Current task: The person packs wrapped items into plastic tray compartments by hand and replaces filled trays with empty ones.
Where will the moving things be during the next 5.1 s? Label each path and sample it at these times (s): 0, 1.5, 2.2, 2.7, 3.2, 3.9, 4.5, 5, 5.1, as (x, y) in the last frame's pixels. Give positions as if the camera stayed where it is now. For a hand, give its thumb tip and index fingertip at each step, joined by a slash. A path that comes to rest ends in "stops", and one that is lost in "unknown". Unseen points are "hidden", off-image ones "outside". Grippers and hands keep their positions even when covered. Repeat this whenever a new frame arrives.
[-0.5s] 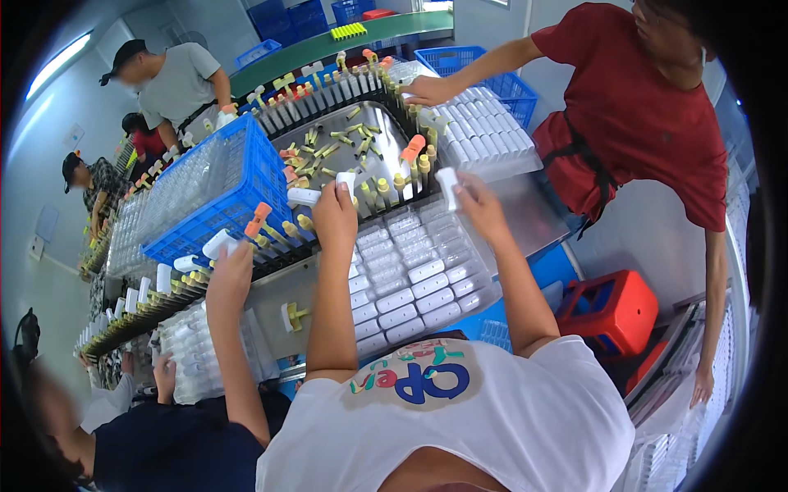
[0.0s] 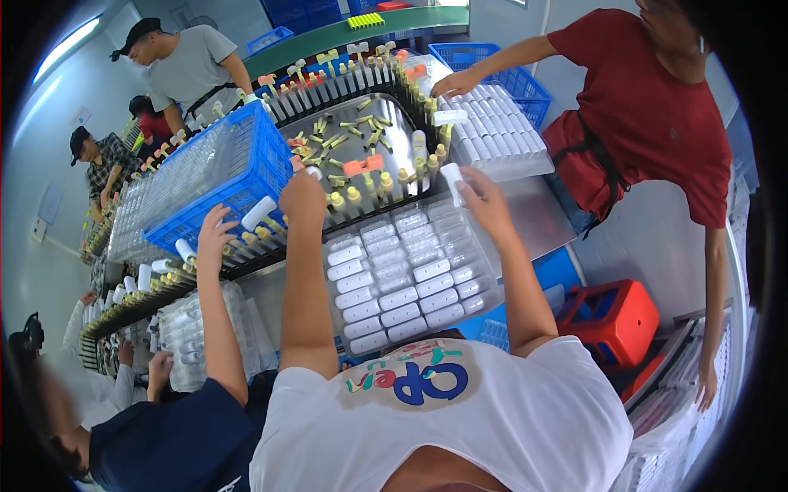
white oblong plastic shell: (453, 183) (303, 188) (303, 188) (303, 188) (303, 188) hidden hidden hidden hidden
white oblong plastic shell: hidden hidden (335, 259) (337, 250) (244, 219) (188, 254) (188, 254) hidden hidden
white oblong plastic shell: (431, 269) (431, 269) (431, 269) (422, 255) (334, 191) (275, 201) (214, 234) stops
white oblong plastic shell: (346, 269) (346, 269) (346, 269) (346, 269) (346, 269) (346, 269) (348, 258) (312, 181) (307, 187)
white oblong plastic shell: (398, 298) (398, 298) (398, 298) (398, 298) (398, 298) (398, 298) (396, 300) (398, 291) (407, 270)
left hand: (316, 170)/(306, 178) (368, 204)/(358, 200) (342, 253)/(336, 243) (343, 254)/(339, 242) (255, 209)/(251, 214) (241, 256)/(222, 250) (347, 263)/(341, 252) (308, 182)/(315, 168) (300, 192)/(304, 179)
right hand: (460, 183)/(462, 171) (352, 180)/(358, 166) (372, 194)/(371, 187) (429, 256)/(422, 243) (344, 187)/(344, 168) (284, 205)/(277, 190) (404, 296)/(400, 288) (409, 292)/(402, 279) (418, 273)/(411, 258)

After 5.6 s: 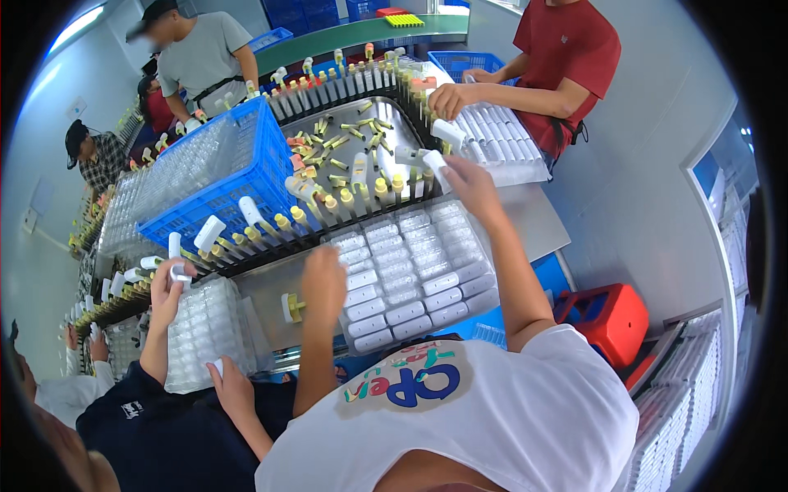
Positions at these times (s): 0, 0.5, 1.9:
white oblong plastic shell: (437, 169) (346, 170) (249, 213)
white oblong plastic shell: (361, 279) (363, 278) (338, 156)
white oblong plastic shell: (441, 284) (441, 284) (450, 167)
left hand: (343, 260)/(337, 241) (363, 286)/(362, 273) (339, 164)/(328, 153)
right hand: (452, 167)/(455, 157) (355, 180)/(352, 165) (454, 167)/(454, 158)

